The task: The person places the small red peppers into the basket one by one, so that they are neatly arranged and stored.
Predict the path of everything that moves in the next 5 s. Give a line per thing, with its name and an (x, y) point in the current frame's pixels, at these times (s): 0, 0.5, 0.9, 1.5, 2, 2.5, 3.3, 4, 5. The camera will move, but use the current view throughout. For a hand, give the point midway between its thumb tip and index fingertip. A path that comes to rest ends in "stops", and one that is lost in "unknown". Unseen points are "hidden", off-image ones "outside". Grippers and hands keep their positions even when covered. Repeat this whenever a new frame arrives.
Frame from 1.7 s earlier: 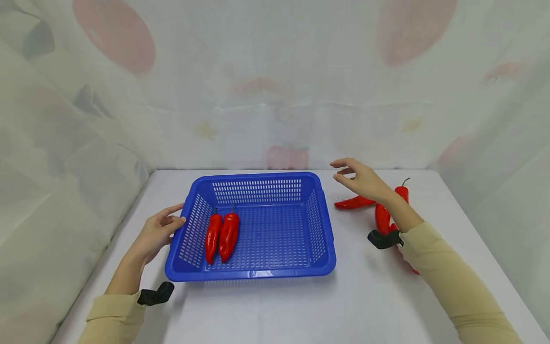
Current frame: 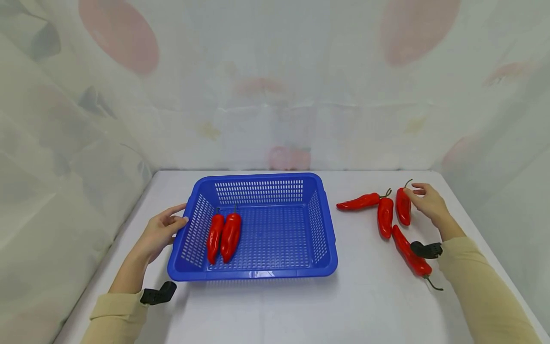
red chili pepper: (403, 205) (403, 205) (403, 205) (401, 205) (402, 203) (401, 193) (380, 181) (356, 174) (316, 180)
right hand: (407, 187) (406, 195) (403, 197) (400, 196) (401, 193) (398, 183) (377, 170) (352, 162) (310, 165)

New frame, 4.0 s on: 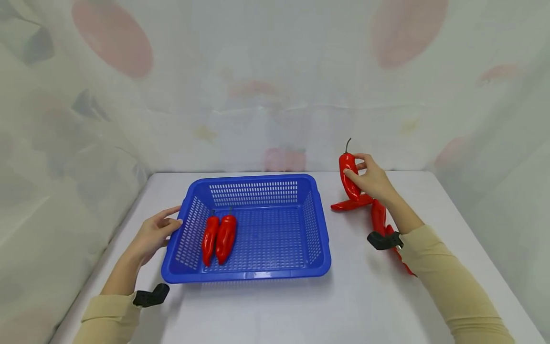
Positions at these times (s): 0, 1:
red chili pepper: (349, 176) (310, 182)
right hand: (345, 163) (304, 167)

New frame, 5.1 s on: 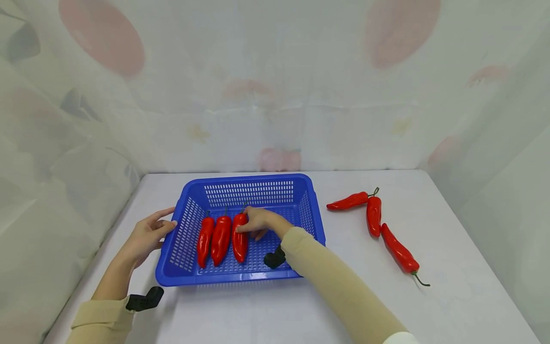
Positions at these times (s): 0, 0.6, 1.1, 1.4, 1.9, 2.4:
right hand: (233, 223) (231, 226) (232, 226) (235, 221) (237, 211) (244, 200)

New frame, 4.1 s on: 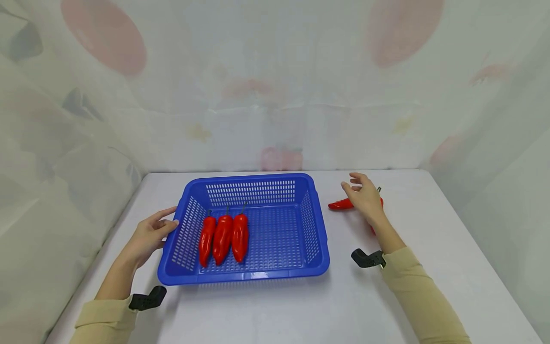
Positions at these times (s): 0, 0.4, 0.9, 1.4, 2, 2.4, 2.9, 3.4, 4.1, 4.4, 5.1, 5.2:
red chili pepper: (345, 204) (345, 204) (350, 203) (350, 205) (348, 205) (348, 205) (347, 205) (346, 205) (346, 205) (346, 202) (345, 191) (344, 190)
right hand: (342, 179) (356, 184) (355, 190) (349, 189) (344, 193) (345, 194) (344, 196) (342, 195) (342, 195) (342, 192) (341, 179) (340, 177)

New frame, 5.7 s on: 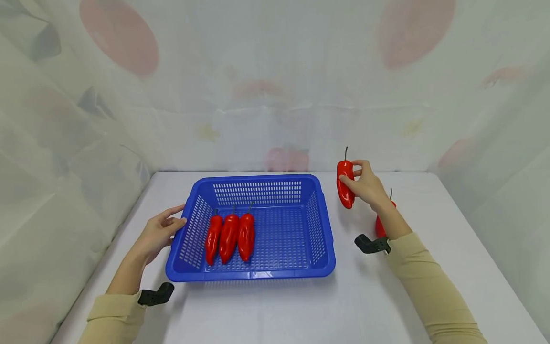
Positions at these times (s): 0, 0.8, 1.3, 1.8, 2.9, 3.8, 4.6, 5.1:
red chili pepper: (345, 183) (323, 181) (306, 185) (292, 191) (273, 213) (267, 226) (264, 233) (261, 235)
right hand: (342, 171) (318, 167) (300, 171) (285, 177) (265, 200) (259, 213) (256, 221) (255, 223)

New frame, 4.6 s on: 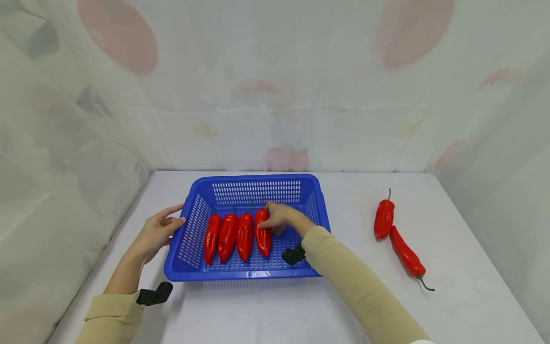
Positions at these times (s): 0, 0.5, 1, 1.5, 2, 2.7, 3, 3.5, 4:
right hand: (255, 220) (254, 223) (253, 223) (256, 219) (258, 209) (260, 197) (266, 190) (287, 180) (311, 183)

